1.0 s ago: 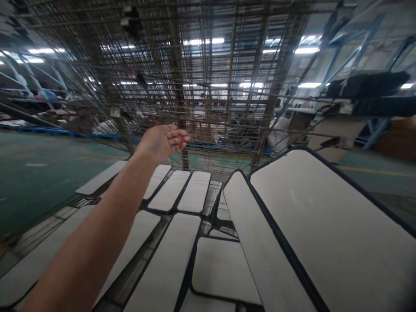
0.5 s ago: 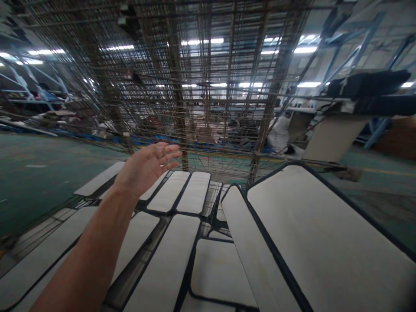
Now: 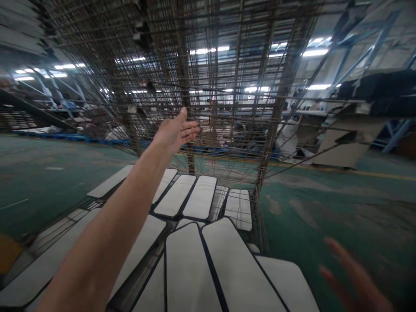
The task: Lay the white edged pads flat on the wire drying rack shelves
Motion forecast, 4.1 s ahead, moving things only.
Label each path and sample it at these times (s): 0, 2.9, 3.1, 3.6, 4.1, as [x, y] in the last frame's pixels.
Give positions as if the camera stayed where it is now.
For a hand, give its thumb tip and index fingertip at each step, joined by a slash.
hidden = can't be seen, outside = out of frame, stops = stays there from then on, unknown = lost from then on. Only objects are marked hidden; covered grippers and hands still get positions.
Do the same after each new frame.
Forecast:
wire rack shelf: [198, 126] [200, 123] [199, 126] [196, 132] [190, 136]
long white pad with dark edging: [190, 273] [190, 273] [190, 273] [197, 292] [197, 294]
left hand: [183, 105]/[191, 115] [205, 213]/[203, 208] [201, 210]/[201, 204] [176, 246]/[169, 235] [178, 303]/[155, 289]
right hand: [326, 252]/[337, 222] [260, 114]/[242, 101] [266, 125]/[244, 113] [263, 139]/[259, 114] [278, 157]/[276, 129]

